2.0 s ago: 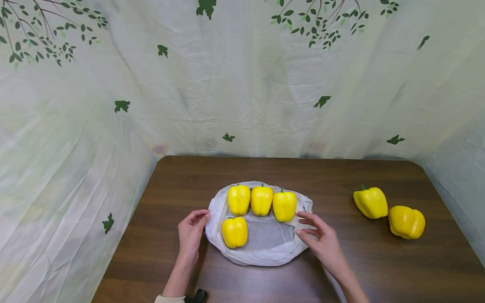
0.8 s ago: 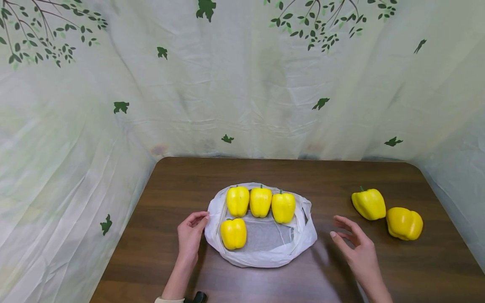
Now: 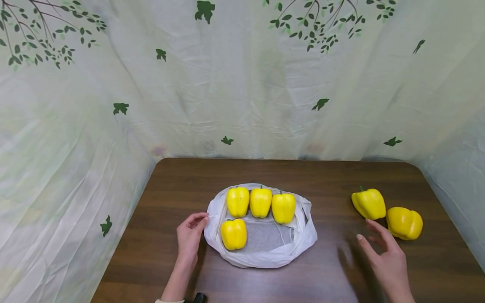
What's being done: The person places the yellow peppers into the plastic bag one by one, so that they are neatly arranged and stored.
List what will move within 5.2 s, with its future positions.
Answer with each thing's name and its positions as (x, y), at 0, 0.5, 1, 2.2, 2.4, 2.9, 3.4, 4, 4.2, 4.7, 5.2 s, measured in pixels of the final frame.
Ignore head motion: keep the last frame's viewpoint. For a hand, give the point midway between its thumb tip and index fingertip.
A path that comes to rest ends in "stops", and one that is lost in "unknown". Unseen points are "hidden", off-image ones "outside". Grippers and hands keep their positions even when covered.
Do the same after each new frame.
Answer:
yellow bell pepper: (405, 223) (405, 223) (405, 223) (405, 223) (404, 222) (404, 222) (405, 224) (404, 230) (402, 233) (392, 234) (381, 232)
right hand: (355, 226) (379, 229) (396, 228) (407, 219) (405, 218) (405, 218) (406, 221) (405, 229) (404, 232) (394, 231) (384, 230)

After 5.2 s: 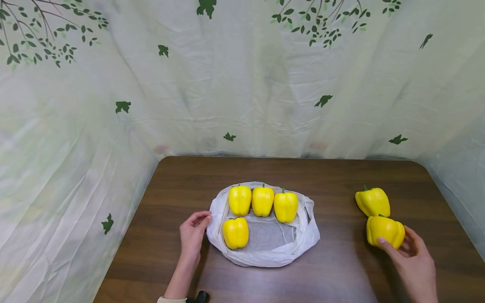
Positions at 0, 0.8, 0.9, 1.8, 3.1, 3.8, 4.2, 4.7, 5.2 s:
yellow bell pepper: (386, 232) (366, 229) (365, 229) (341, 230) (311, 229) (299, 228) (294, 227) (288, 225) (278, 224)
right hand: (389, 230) (368, 227) (366, 227) (342, 225) (310, 224) (300, 223) (294, 222) (287, 221) (277, 220)

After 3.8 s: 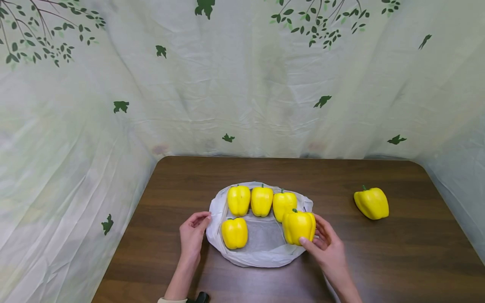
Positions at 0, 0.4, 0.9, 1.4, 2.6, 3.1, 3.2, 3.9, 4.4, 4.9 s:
yellow bell pepper: (299, 228) (293, 227) (287, 225) (277, 225) (266, 228) (263, 229) (262, 230) stops
right hand: (299, 224) (293, 222) (286, 221) (276, 220) (263, 222) (260, 224) stops

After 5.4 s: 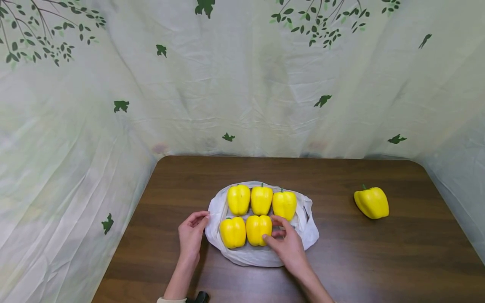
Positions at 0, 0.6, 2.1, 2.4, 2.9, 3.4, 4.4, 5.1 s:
right hand: (259, 226) (266, 223) (292, 224) (298, 223) (309, 223) (320, 223) (342, 223) (357, 220)

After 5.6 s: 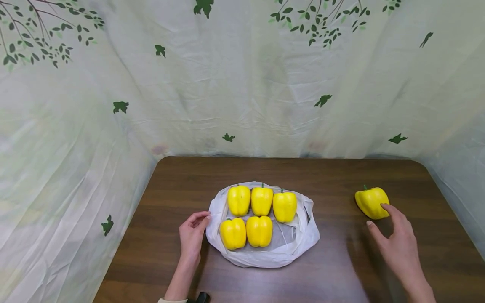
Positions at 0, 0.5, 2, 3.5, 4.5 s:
yellow bell pepper: (373, 203) (373, 203) (373, 203) (363, 212) (346, 217)
right hand: (368, 212) (369, 205) (368, 201) (361, 211) (345, 215)

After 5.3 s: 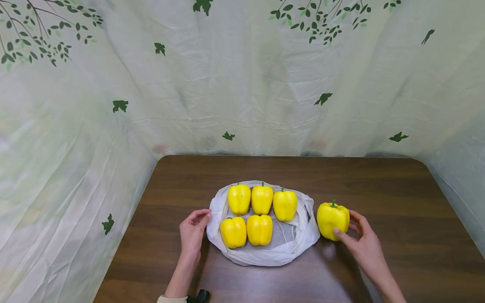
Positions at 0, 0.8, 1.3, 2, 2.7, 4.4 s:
yellow bell pepper: (333, 221) (321, 225) (313, 225) (299, 229) (288, 234) (285, 235)
right hand: (333, 217) (319, 218) (312, 220) (298, 225) (284, 231) (282, 232)

